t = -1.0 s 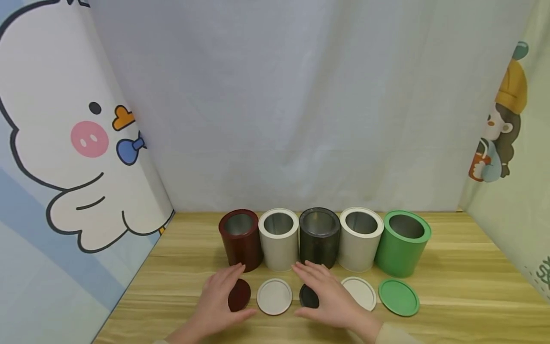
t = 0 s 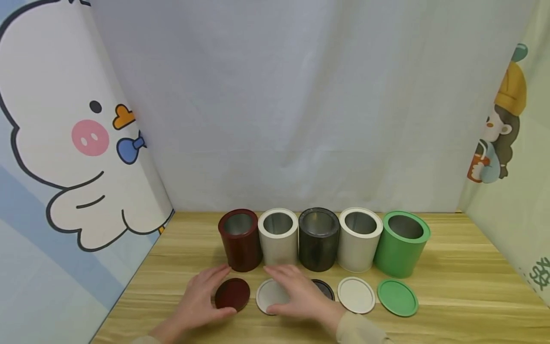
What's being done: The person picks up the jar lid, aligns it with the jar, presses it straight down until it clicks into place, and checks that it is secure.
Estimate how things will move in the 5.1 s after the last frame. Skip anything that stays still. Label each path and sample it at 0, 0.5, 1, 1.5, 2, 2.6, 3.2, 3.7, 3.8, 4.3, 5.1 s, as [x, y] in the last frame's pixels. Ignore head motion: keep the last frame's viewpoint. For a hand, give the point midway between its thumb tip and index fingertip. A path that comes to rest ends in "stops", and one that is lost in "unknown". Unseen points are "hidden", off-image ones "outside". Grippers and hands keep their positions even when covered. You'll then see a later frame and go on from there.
dark red round lid: [233, 295] [233, 295] [233, 295] [233, 295] [233, 295] [233, 296] [233, 297] [233, 296] [233, 296] [235, 291] [238, 278]
left hand: [234, 280] [233, 284] [231, 285] [229, 286] [229, 288] [229, 289] [228, 290] [228, 289] [229, 288] [230, 285] [230, 272]
right hand: [263, 281] [254, 286] [246, 284] [242, 289] [240, 287] [241, 289] [240, 289] [241, 286] [241, 285] [242, 280] [247, 270]

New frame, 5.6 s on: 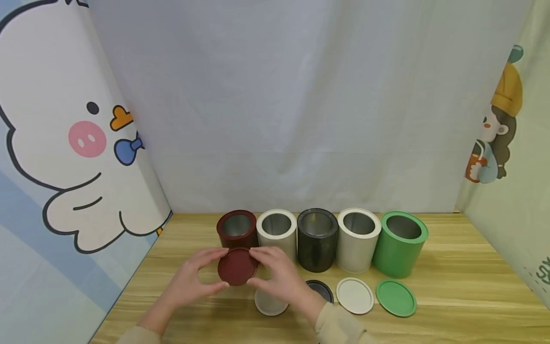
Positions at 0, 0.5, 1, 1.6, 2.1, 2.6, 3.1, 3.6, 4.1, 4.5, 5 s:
dark red round lid: [237, 267] [239, 256] [237, 242] [237, 229] [236, 224] stops
left hand: [229, 262] [230, 252] [227, 239] [227, 227] [228, 224] [227, 222] [227, 222] [227, 222] [227, 221] [229, 223] [229, 225]
right hand: [247, 261] [249, 250] [247, 237] [248, 225] [247, 220] [245, 219] [245, 219] [245, 219] [244, 219] stops

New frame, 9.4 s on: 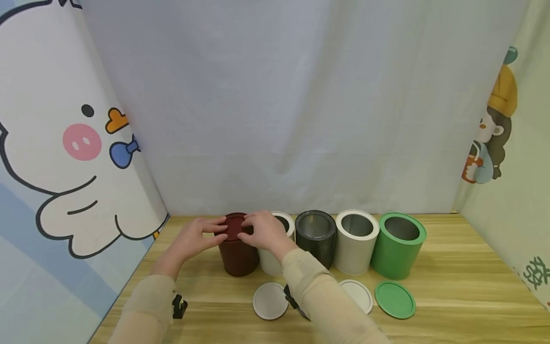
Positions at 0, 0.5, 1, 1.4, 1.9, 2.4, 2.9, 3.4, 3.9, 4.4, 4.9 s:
left hand: [227, 228] [228, 228] [227, 228] [227, 228] [231, 230] [242, 238] [258, 256] [268, 273] [268, 282] [268, 290] [265, 290]
right hand: [239, 227] [239, 227] [240, 226] [244, 230] [250, 239] [261, 249] [274, 260] [279, 273] [281, 284] [279, 288] [277, 291]

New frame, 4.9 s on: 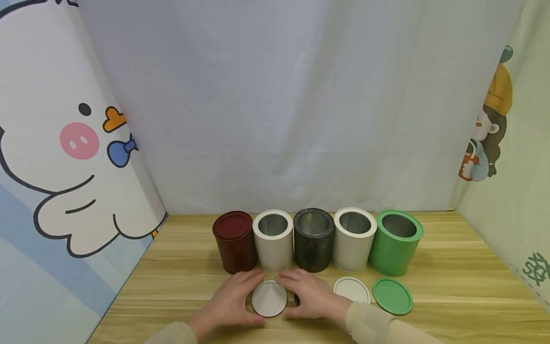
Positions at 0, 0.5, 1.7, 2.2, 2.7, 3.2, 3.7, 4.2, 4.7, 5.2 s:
white round lid: [269, 298] [269, 298] [269, 299] [269, 300] [269, 301] [270, 297] [271, 287] [273, 277] [276, 265] [277, 253]
left hand: [264, 288] [263, 289] [263, 292] [263, 294] [263, 295] [263, 292] [264, 281] [264, 272] [265, 261] [265, 251]
right hand: [276, 289] [275, 290] [274, 290] [274, 292] [274, 293] [275, 289] [276, 279] [279, 270] [281, 259] [282, 249]

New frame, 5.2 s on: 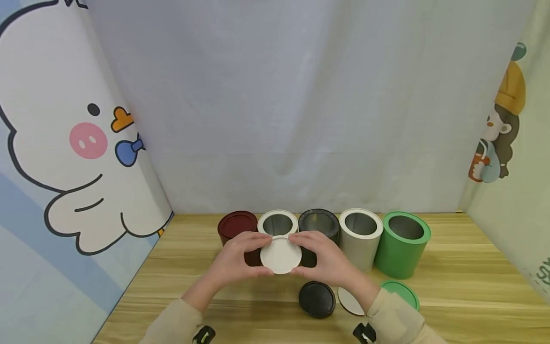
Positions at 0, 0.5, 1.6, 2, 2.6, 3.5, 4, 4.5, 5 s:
white round lid: [281, 254] [280, 241] [279, 221] [280, 221] [278, 221] stops
left hand: [269, 251] [269, 238] [269, 220] stops
right hand: [286, 250] [288, 237] [288, 218] [288, 217] [286, 217] [286, 219] [286, 219] [285, 220] [281, 221]

